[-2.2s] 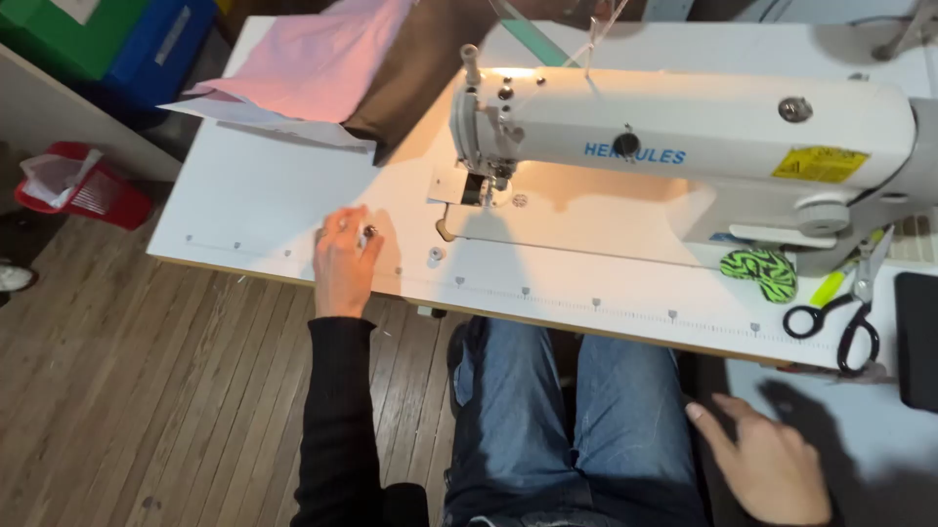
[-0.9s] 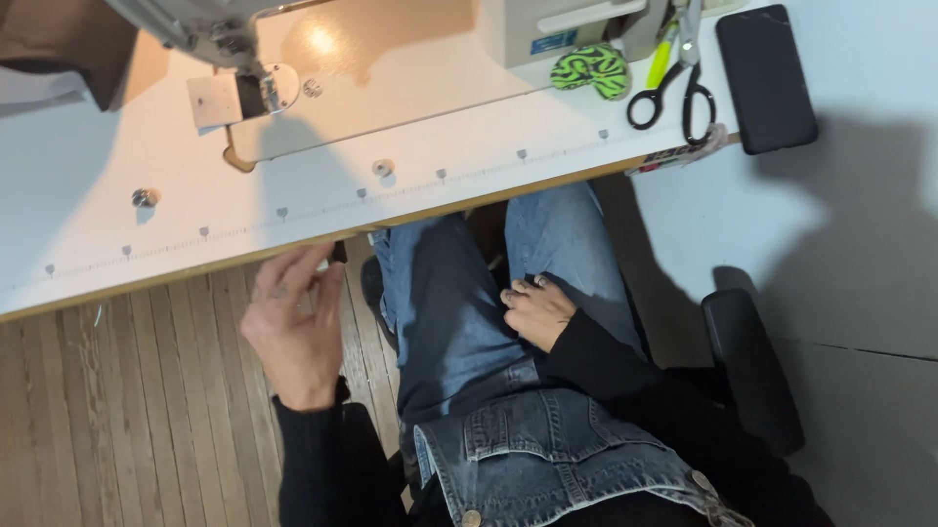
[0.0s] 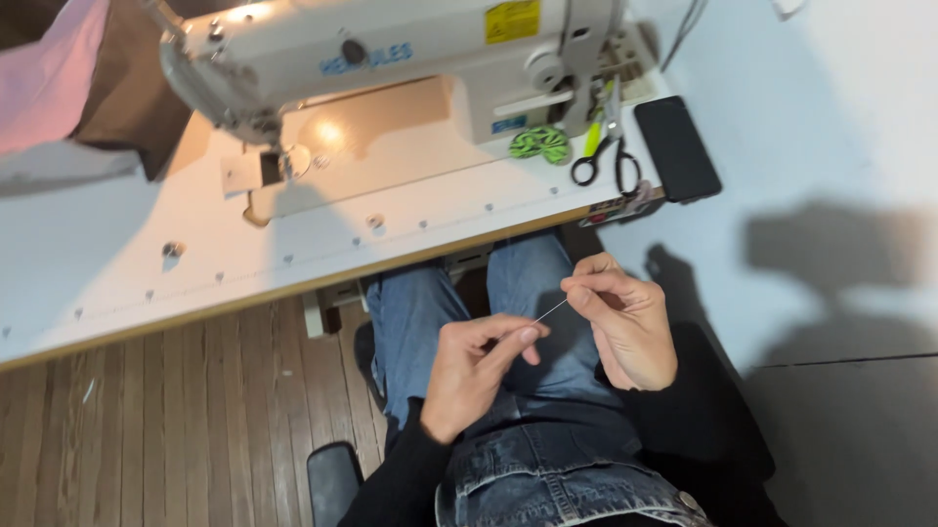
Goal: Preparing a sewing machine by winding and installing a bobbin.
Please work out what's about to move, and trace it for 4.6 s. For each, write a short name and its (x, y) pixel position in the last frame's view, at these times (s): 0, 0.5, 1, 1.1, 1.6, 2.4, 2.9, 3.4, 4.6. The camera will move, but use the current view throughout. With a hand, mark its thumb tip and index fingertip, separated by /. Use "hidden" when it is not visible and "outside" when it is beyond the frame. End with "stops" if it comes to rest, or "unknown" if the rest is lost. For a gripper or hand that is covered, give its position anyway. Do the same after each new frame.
small metal bobbin: (375, 221) (375, 221) (384, 217) (418, 226) (555, 312) (547, 295) (542, 296) (548, 297) (556, 285)
left hand: (534, 333)/(544, 330) (350, 254)/(350, 236) (381, 229)/(381, 215) (414, 242)/(414, 225) (540, 319)/(548, 290) (536, 304)/(541, 276) (532, 302)/(534, 273) (535, 303)/(537, 273) (541, 299)/(545, 272)
right hand: (574, 297)/(570, 284) (561, 359)/(547, 339) (560, 350)/(558, 326) (559, 343)/(562, 321) (551, 298)/(555, 281) (549, 266)/(556, 248) (544, 280)/(556, 270) (549, 267)/(561, 253) (587, 279)/(586, 252)

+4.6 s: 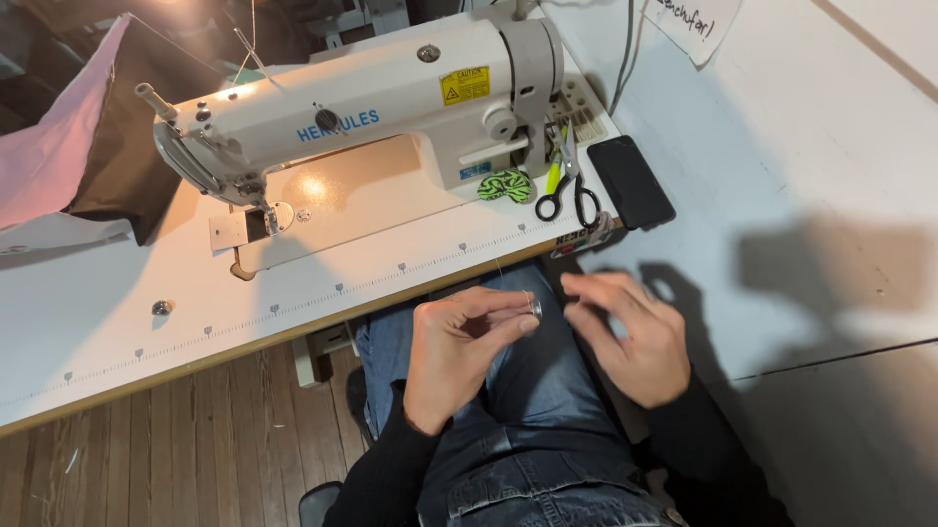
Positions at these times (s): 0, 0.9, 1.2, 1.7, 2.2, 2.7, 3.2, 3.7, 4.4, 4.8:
small metal bobbin: (535, 307) (672, 232) hidden hidden hidden hidden hidden hidden hidden hidden
black-handled scissors: (567, 180) (567, 180) (567, 180) (567, 180) (567, 180) (567, 180) (567, 180) (567, 180) (590, 164) (638, 121)
white sewing thread: hidden (607, 278) (593, 202) (573, 94) (563, 99) hidden hidden hidden hidden hidden
left hand: (528, 324)/(530, 298) (589, 293)/(586, 296) (573, 205)/(566, 201) (594, 50)/(575, 60) (587, 42)/(570, 51) (573, 31)/(562, 37) (547, 19)/(537, 32) (540, 29)/(530, 40) (533, 18)/(529, 34) (531, 35)/(525, 53)
right hand: (569, 303)/(566, 278) (693, 245)/(686, 223) (622, 171)/(617, 153) (566, 111)/(568, 123) (572, 122)/(574, 125) (583, 107)/(584, 91) (578, 146)/(578, 116) (583, 126)/(587, 106) (585, 161)/(599, 168) (599, 141)/(624, 136)

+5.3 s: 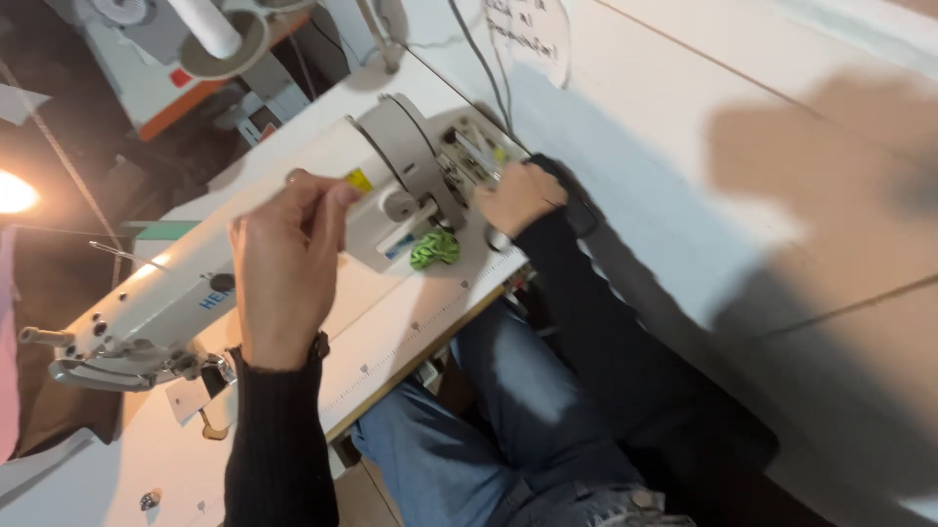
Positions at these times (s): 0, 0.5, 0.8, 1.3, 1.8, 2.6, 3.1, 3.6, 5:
black-handled scissors: (494, 179) (339, 330) (327, 321) (308, 306) stops
black smartphone: hidden (529, 231) (529, 231) (543, 217) (445, 114) (865, 310) outside hidden hidden
left hand: (347, 187)/(353, 197) (352, 195)/(345, 201) (336, 209)/(333, 207) (327, 270)/(331, 271) (346, 286)/(340, 283) (394, 246)/(415, 207) unknown
right hand: (480, 192)/(510, 197) (360, 338)/(361, 330) (427, 297)/(435, 290) (570, 238)/(572, 262) (475, 144)/(492, 135) outside/(901, 250) outside outside (464, 172)/(461, 184)

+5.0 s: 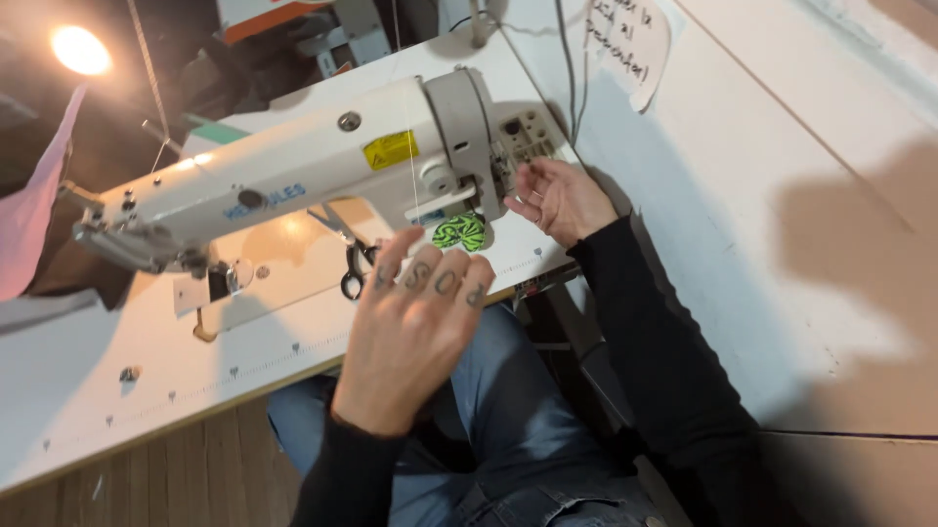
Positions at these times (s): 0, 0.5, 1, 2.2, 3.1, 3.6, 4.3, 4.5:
white sewing thread: (415, 190) (371, 207) (336, 167) (389, 210) (409, 182) (402, 190) (392, 183) (391, 181)
left hand: (470, 290)/(474, 272) (399, 314)/(406, 300) (340, 269)/(351, 266) (414, 367)/(423, 351) (416, 325)/(433, 306) (410, 317)/(418, 294) (407, 307)/(409, 289) (402, 298)/(401, 285)
right hand: (539, 159)/(533, 171) (532, 178)/(526, 188) (533, 191)/(527, 200) (514, 164)/(504, 151) (510, 181)/(511, 182) (537, 180)/(532, 177) (514, 166)/(505, 160) (523, 153)/(516, 146)

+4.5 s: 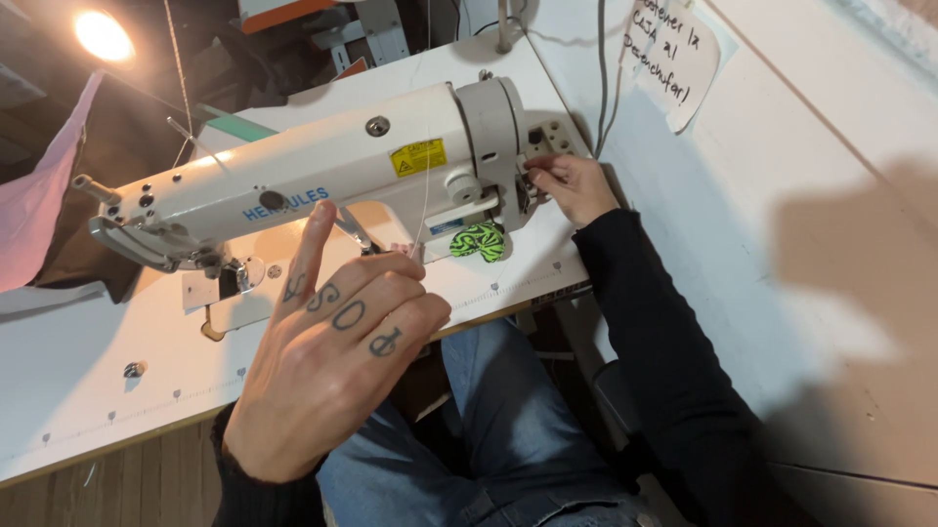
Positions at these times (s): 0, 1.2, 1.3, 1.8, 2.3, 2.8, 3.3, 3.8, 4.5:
small metal bobbin: hidden (532, 324) (532, 324) (534, 352) (528, 337) (535, 340) (526, 348) (541, 323) (525, 337)
left hand: (426, 328)/(429, 316) (522, 366)/(515, 354) (520, 367)/(515, 354) (512, 331)/(513, 321) (518, 360)/(518, 353) (523, 346)/(523, 338) (514, 333)/(512, 324) (527, 354)/(528, 344) (516, 324)/(516, 328)
right hand: (541, 172)/(534, 164) (538, 335)/(543, 308) (538, 338)/(540, 311) (534, 364)/(544, 335) (537, 345)/(537, 322) (533, 354)/(549, 328) (531, 361)/(537, 338) (542, 335)/(555, 312) (527, 350)/(536, 326)

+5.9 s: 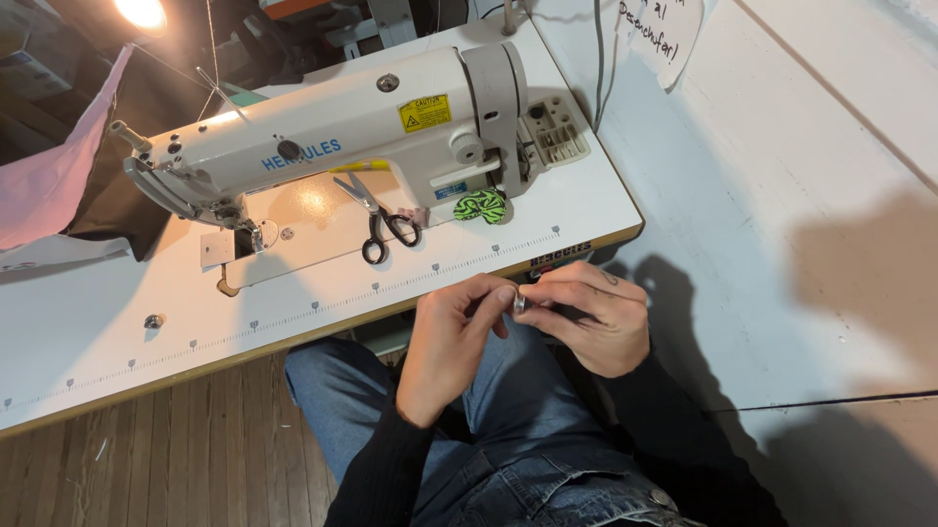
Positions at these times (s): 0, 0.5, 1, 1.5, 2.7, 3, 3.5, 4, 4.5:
small metal bobbin: (519, 302) (531, 289) (529, 309) (538, 281) (534, 310) (552, 289) (536, 308) (545, 284) (559, 267)
white sewing thread: hidden hidden hidden hidden hidden (545, 313) (547, 300) (549, 287) (551, 275)
left hand: (510, 294)/(519, 297) (517, 326)/(517, 317) (522, 290)/(518, 289) (531, 322)/(524, 320) (531, 294)/(536, 300) (540, 331)/(538, 323) (527, 285)/(523, 278) (540, 310)/(535, 303) (543, 283)/(536, 279)
right hand: (522, 312)/(528, 285) (539, 295)/(544, 270) (527, 325)/(534, 296) (541, 292)/(552, 266) (528, 323)/(544, 296) (554, 291)/(570, 267) (532, 325)/(540, 297) (551, 287)/(564, 266) (555, 283)/(566, 261)

